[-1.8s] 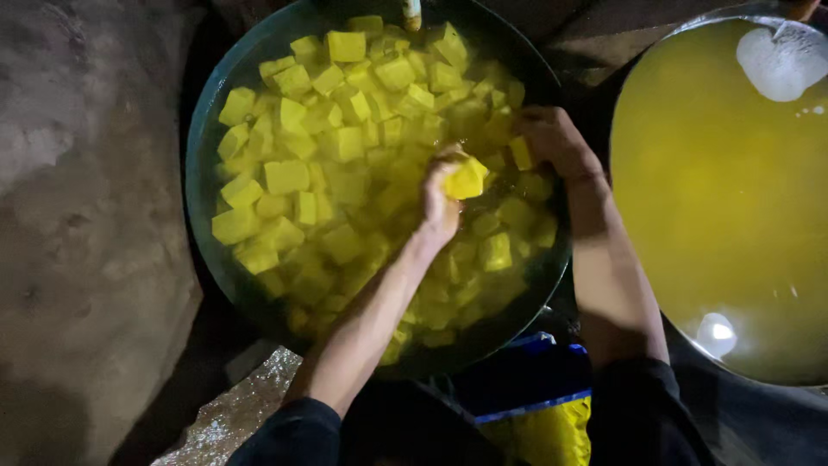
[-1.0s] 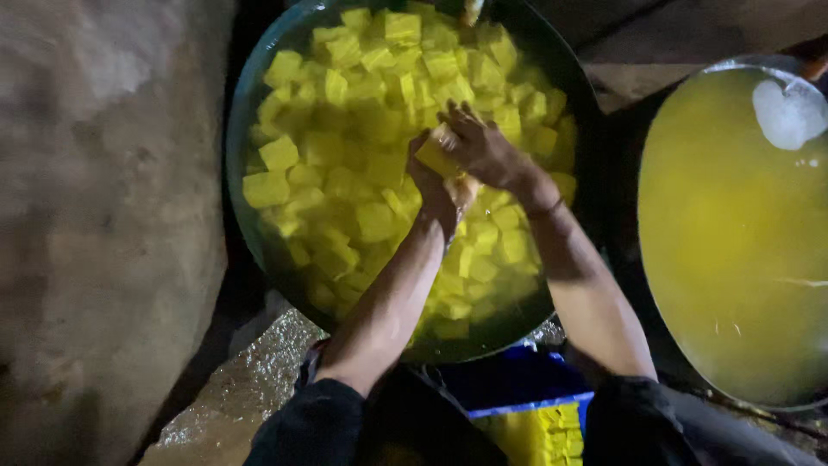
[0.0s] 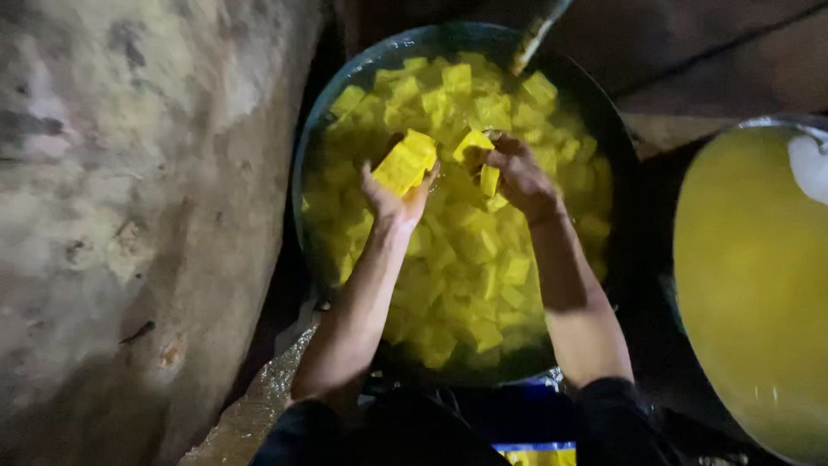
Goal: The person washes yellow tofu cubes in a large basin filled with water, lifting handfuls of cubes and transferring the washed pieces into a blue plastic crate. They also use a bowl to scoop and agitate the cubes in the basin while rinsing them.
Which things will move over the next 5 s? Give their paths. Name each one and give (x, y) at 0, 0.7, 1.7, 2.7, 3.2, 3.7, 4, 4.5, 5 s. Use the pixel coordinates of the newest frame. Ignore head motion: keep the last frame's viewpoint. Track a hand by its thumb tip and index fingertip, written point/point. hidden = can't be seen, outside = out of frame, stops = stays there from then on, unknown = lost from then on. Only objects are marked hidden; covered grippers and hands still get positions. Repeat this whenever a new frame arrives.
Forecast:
stack of yellow tofu cubes: (405, 163) (584, 301) hidden hidden hidden hidden hidden hidden hidden
stack of yellow tofu cubes: hidden hidden hidden hidden hidden (516, 146) (535, 164) (478, 147) (378, 117)
left hand: (369, 156)/(395, 133) (577, 265)/(603, 267) (628, 344)/(622, 308) (511, 271)/(515, 262) (519, 139)/(523, 121) (521, 147)/(527, 126) (514, 141)/(526, 145) (452, 137)/(470, 123) (341, 111)/(359, 89)
right hand: (490, 156)/(478, 142) (571, 326)/(637, 272) (509, 422)/(518, 426) (544, 264)/(541, 253) (560, 154)/(570, 154) (566, 177)/(580, 155) (560, 167)/(555, 158) (492, 110)/(494, 92) (432, 96)/(441, 92)

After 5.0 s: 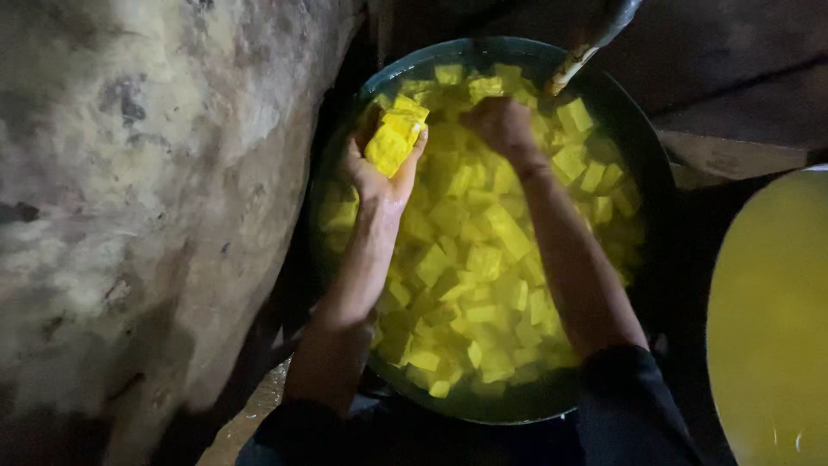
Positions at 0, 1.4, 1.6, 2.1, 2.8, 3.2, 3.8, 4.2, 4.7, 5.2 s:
stack of yellow tofu cubes: (396, 136) outside outside outside hidden hidden hidden hidden hidden hidden
stack of yellow tofu cubes: hidden hidden hidden hidden hidden hidden hidden (519, 186) (527, 199) (456, 148)
left hand: (359, 128)/(379, 107) outside/(704, 458) outside outside/(611, 461) (455, 324)/(457, 310) (507, 282)/(505, 286) (536, 237)/(547, 216) (525, 190)/(527, 164) (511, 174)/(532, 167) (425, 128)/(447, 119)
right hand: (454, 117)/(464, 114) outside outside outside (552, 365)/(559, 352) (519, 308)/(526, 289) (555, 188)/(551, 180) (591, 207)/(584, 179) (529, 197)/(539, 182) (535, 219)/(539, 205)

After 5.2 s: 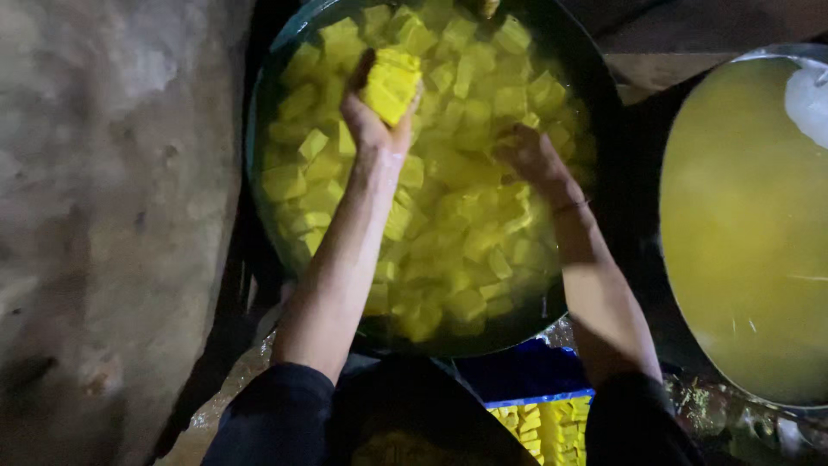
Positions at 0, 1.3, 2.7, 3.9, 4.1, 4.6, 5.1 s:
stack of yellow tofu cubes: (391, 85) (566, 249) (570, 428) hidden hidden hidden hidden
left hand: (353, 68)/(374, 54) (551, 210)/(582, 215) (478, 265)/(485, 247) (508, 152)/(523, 125) (495, 164)/(509, 140) (466, 113)/(482, 109) (445, 117)/(466, 108)
right hand: (485, 151)/(487, 136) (558, 275)/(612, 236) (564, 382)/(572, 384) (558, 120)/(564, 114) (539, 97)/(542, 86) (536, 138)/(529, 127) (490, 132)/(493, 124)

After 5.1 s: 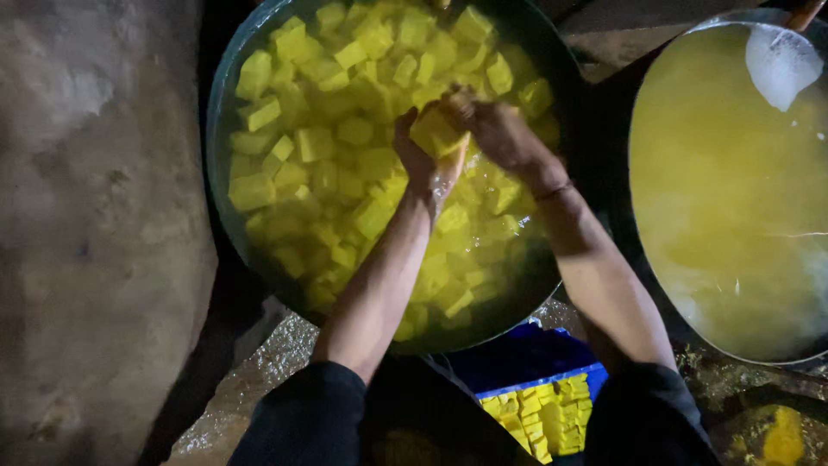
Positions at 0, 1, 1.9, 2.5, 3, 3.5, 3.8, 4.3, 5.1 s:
stack of yellow tofu cubes: (439, 131) (326, 113) (591, 293) (560, 439) (531, 455) hidden hidden hidden hidden
left hand: (411, 110)/(431, 99) (287, 104)/(304, 79) (567, 245)/(596, 251) (541, 379)/(528, 362) (580, 387)/(577, 329) outside outside outside (352, 406)/(332, 372)
right hand: (456, 121)/(459, 113) (369, 169)/(376, 153) (588, 331)/(632, 288) (563, 424)/(556, 426) (523, 407)/(543, 423) (561, 276)/(574, 270) (542, 282)/(567, 283) (525, 298)/(558, 303) (535, 304)/(527, 289)

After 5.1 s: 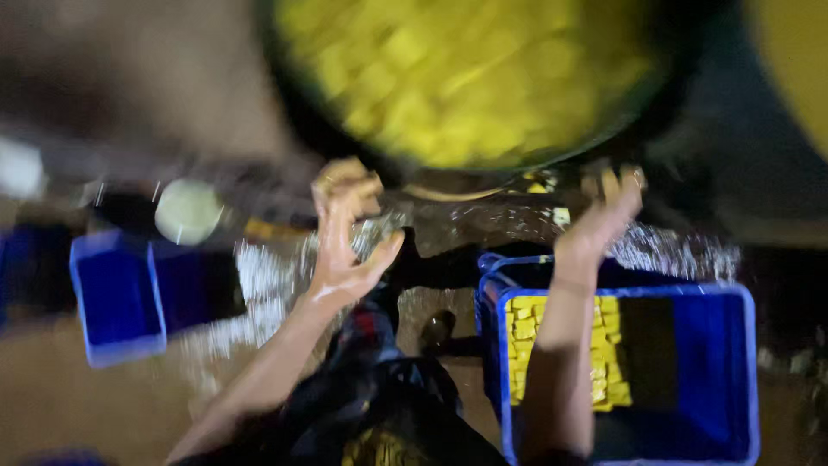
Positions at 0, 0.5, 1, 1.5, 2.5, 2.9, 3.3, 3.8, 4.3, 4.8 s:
brown-orange plastic bucket: hidden (144, 150) (144, 150) (144, 150) (252, 245) (544, 262) (573, 51) (499, 7) (475, 13) outside
orange hose: hidden (233, 210) (231, 194) (267, 197) (249, 212) (241, 218) stops
left hand: (387, 231)/(371, 190) (263, 295)/(259, 291) (167, 205)/(147, 201) (167, 179)/(174, 184) (255, 271)/(250, 263) (470, 369)/(481, 362) (492, 68)/(493, 46) (477, 48)/(464, 18) (452, 25)/outside outside
right hand: (609, 174)/(603, 167) (394, 282)/(402, 264) (230, 216)/(241, 192) (256, 215)/(277, 201) (357, 341)/(378, 327) (483, 352)/(562, 361) (671, 32)/outside outside outside outside

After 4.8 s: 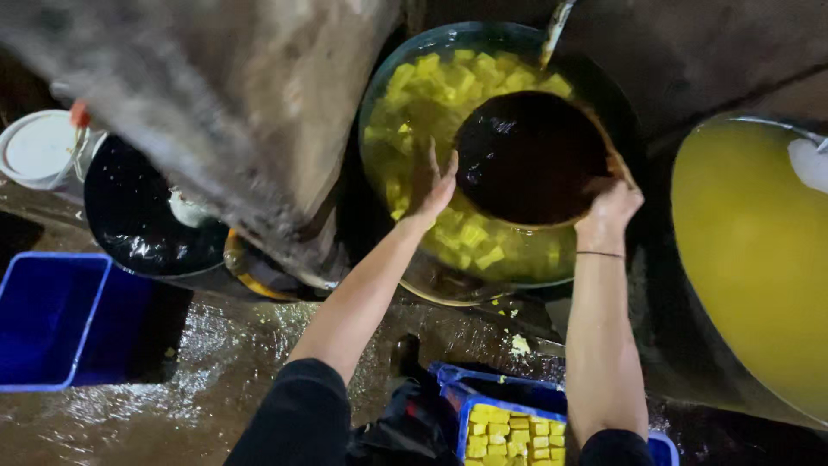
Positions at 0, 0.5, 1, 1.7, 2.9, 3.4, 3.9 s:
brown-orange plastic bucket: (536, 158) (361, 267) (457, 220) (530, 172) (527, 176) (693, 181) outside
left hand: (461, 154)/(434, 130) (298, 289)/(307, 281) (268, 383)/(256, 370) (478, 173)/(462, 140) (489, 162)/(477, 140) (467, 245)/(459, 208) (466, 248)/(461, 220)
right hand: (601, 172)/(605, 143) (428, 257)/(414, 211) (480, 262)/(488, 216) (523, 157)/(525, 110) (576, 179)/(586, 141) outside/(814, 229) outside

